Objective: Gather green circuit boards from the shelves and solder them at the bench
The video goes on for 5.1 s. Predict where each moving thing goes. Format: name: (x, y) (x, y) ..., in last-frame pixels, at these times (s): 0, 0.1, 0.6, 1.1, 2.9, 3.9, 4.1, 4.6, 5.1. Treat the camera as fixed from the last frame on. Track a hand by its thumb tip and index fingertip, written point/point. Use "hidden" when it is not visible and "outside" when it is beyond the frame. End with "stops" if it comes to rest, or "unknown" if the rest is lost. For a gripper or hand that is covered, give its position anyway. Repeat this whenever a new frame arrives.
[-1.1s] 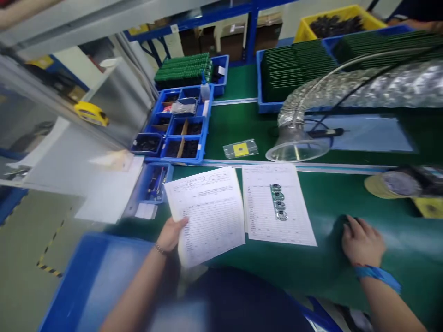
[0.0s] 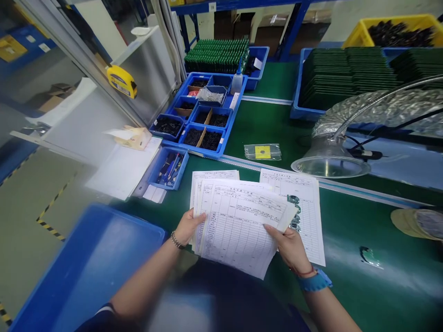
thick stack of printed forms: (239, 227) (242, 227) (238, 229) (237, 232) (232, 227) (232, 226) (233, 228) (230, 233) (230, 233)
left hand: (205, 213)/(208, 207) (202, 208)/(207, 207) (201, 207)/(199, 196) (197, 201)/(190, 188) (200, 202)/(199, 193) (198, 206)/(208, 203) (202, 205)/(208, 206) (200, 202)/(207, 202) (200, 202)/(207, 202)
right hand: (267, 226)/(265, 219) (268, 227)/(267, 217) (271, 227)/(273, 216) (272, 229)/(270, 221) (282, 245)/(272, 232) (279, 236)/(272, 230) (273, 230)/(271, 225) (284, 245)/(274, 231) (280, 246)/(273, 231)

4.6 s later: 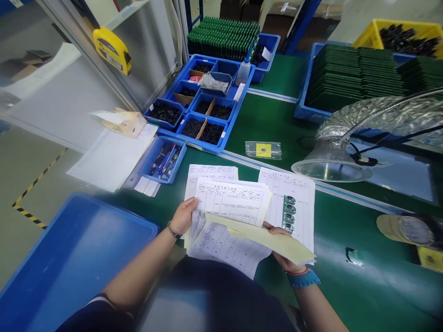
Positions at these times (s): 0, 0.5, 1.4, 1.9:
thick stack of printed forms: (232, 237) (231, 237) (238, 230) (252, 262)
thin set of printed forms: (232, 201) (231, 200) (262, 215) (284, 226)
right hand: (282, 248)/(272, 233) (278, 249)/(272, 233) (260, 219)/(262, 207) (366, 262)/(364, 254)

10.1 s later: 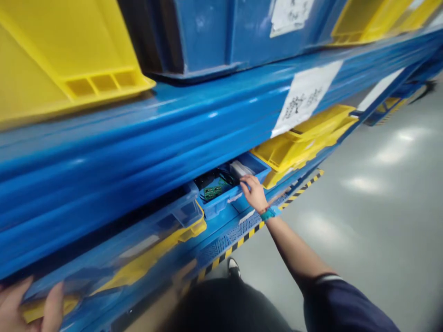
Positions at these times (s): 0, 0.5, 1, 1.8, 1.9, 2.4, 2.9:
blue plastic parts bin: (227, 186) (220, 178) (231, 174) (234, 172) (234, 173) (238, 172) (245, 181)
right hand: (243, 185)/(239, 182) (245, 190)/(243, 184) (250, 190)/(249, 185) (254, 192)/(252, 187) (255, 193)/(251, 186) (258, 195)/(253, 189) (275, 213)/(275, 210)

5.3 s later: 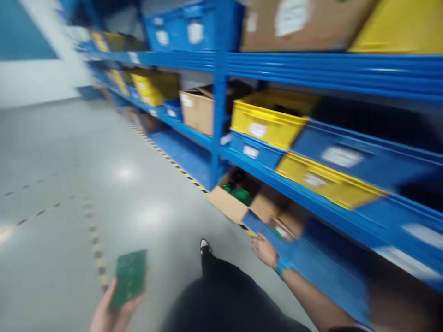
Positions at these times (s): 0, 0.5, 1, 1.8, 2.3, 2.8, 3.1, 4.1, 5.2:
right hand: (253, 246)/(251, 245) (157, 185)/(156, 186) (69, 206)/(70, 207) outside outside outside outside outside unknown

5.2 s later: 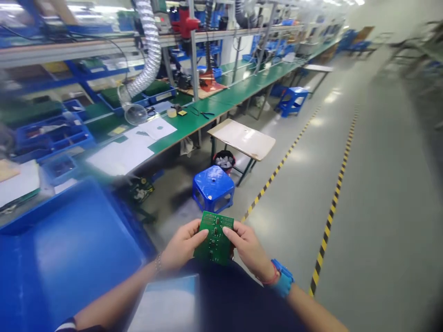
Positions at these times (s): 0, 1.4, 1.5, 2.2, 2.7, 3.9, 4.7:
thick stack of printed forms: (121, 158) (121, 158) (121, 158) (136, 157) (132, 154) (140, 155) (140, 154)
rectangular green circuit board panel: (215, 238) (145, 137) (146, 133) (137, 142) (135, 141) (141, 135) (140, 134)
left hand: (209, 231)/(215, 225) (131, 152)/(132, 150) (127, 149)/(126, 149) (106, 146)/(106, 147) (110, 141)/(112, 141) (108, 148)/(105, 151) (111, 146)/(110, 149)
right hand: (223, 227)/(218, 232) (144, 134)/(143, 140) (144, 130)/(144, 136) (135, 140)/(137, 145) (133, 139)/(135, 143) (139, 133)/(141, 137) (139, 132)/(140, 136)

